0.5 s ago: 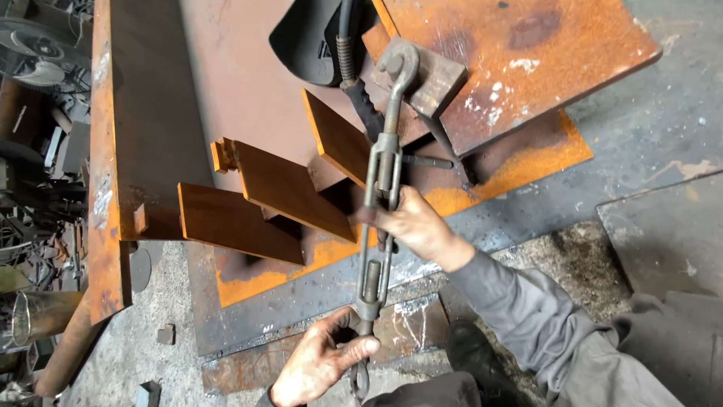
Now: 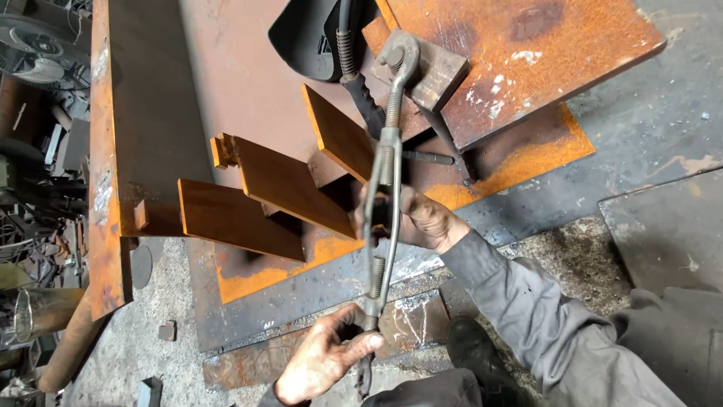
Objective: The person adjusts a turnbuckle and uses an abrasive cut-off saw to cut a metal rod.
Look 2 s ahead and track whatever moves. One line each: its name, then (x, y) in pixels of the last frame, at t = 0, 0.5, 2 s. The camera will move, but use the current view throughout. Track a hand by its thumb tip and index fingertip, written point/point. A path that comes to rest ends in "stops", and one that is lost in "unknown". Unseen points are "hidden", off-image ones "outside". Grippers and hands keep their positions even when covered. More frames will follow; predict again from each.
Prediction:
steel turnbuckle: (382, 215) (384, 217) (392, 197)
left hand: (378, 343)/(363, 308) (377, 339)/(368, 317) (409, 311)/(399, 301)
right hand: (403, 196)/(368, 200) (419, 180)/(362, 191) (373, 204)/(372, 209)

